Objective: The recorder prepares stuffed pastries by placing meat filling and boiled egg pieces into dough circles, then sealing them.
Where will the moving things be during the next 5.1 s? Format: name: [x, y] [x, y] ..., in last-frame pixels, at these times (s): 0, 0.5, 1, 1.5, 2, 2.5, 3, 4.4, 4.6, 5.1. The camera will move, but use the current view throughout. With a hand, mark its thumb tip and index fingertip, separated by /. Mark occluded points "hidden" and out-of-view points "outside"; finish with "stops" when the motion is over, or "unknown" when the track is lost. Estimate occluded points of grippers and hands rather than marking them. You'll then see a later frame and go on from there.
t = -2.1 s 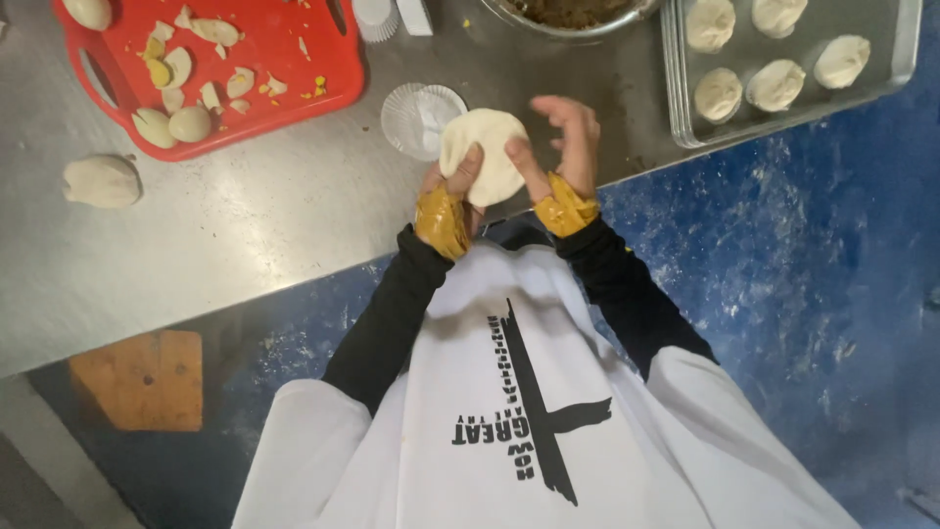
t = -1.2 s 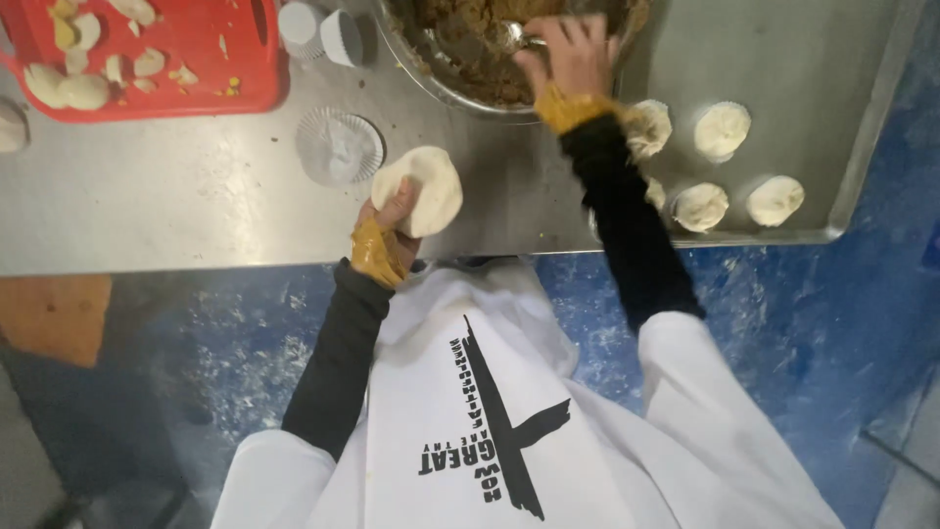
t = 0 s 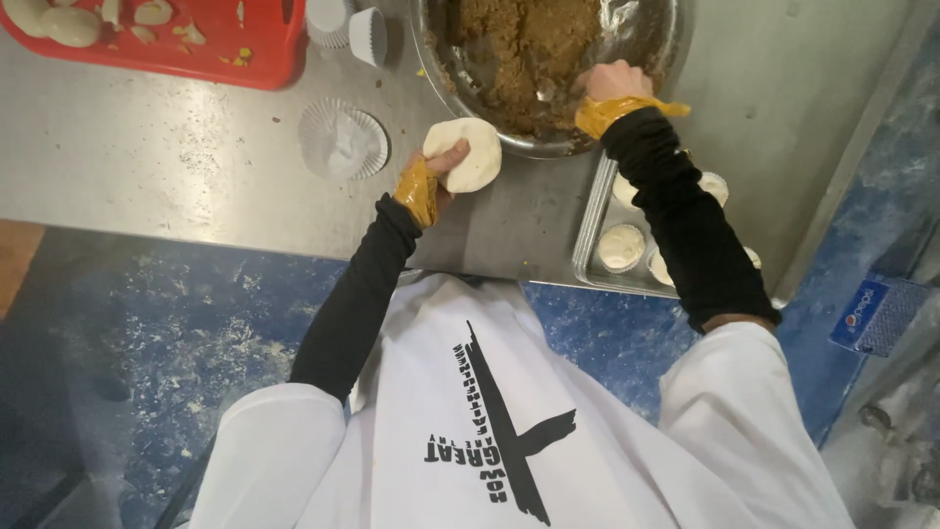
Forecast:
flat white dough circle: [463, 154] [465, 157] [466, 157] [470, 155] [467, 155] [463, 139] [499, 78] [461, 111] [471, 110] [429, 167]
metal filling spoon: [555, 91] [535, 79] [530, 69] [554, 85] [514, 80] [530, 59] [522, 93] [532, 84] [517, 100] [508, 106]
scoop of brown meat filling: hidden hidden hidden hidden [487, 74] [500, 41] [503, 83] [462, 107] [474, 105] [425, 162]
left hand: [461, 145]/[470, 138] [461, 147]/[472, 138] [464, 148]/[473, 140] [469, 149]/[478, 144] [467, 147]/[477, 138] [440, 124]/[458, 119] [474, 63]/[493, 56] [478, 127]/[457, 93] [485, 126]/[464, 93] [440, 180]/[430, 131]
right hand: [588, 99]/[583, 84] [557, 90]/[544, 75] [559, 96]/[540, 67] [586, 88]/[580, 76] [534, 81]/[523, 72] [552, 74]/[539, 62] [546, 142]/[533, 110] [559, 142]/[547, 108] [557, 148]/[542, 121] [521, 115]/[521, 100]

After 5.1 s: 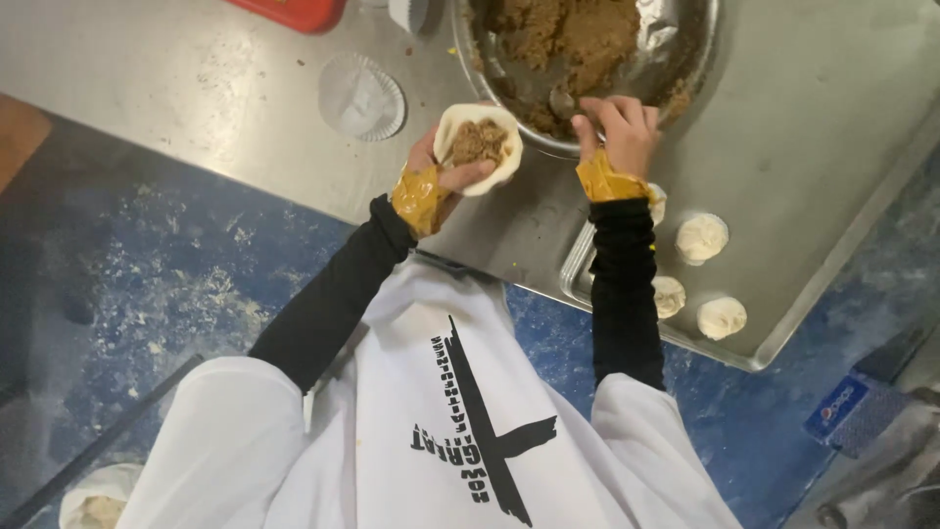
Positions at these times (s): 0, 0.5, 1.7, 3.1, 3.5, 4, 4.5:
flat white dough circle: [479, 148] [407, 158] [203, 162] [256, 64] [267, 73] [253, 76] [285, 109]
metal filling spoon: [573, 110] [616, 122] stops
scoop of brown meat filling: [476, 143] [410, 160] [201, 158] [261, 77] [273, 77] [255, 83] [291, 116]
boiled egg piece: hidden hidden outside [245, 39] [257, 64] [247, 72] [286, 108]
broken-off boiled egg piece: hidden hidden hidden [272, 38] [298, 19] [343, 5] [323, 19]
left hand: [487, 165]/[488, 114] [400, 146]/[416, 119] [201, 165]/[202, 128] [234, 50]/[259, 24] [250, 59]/[268, 32] [226, 60]/[255, 31] [275, 102]/[287, 69]
right hand: [575, 125]/[580, 110] [434, 134]/[430, 117] outside [250, 55]/[249, 29] [293, 35]/[272, 7] [352, 27]/outside [313, 101]/[311, 77]

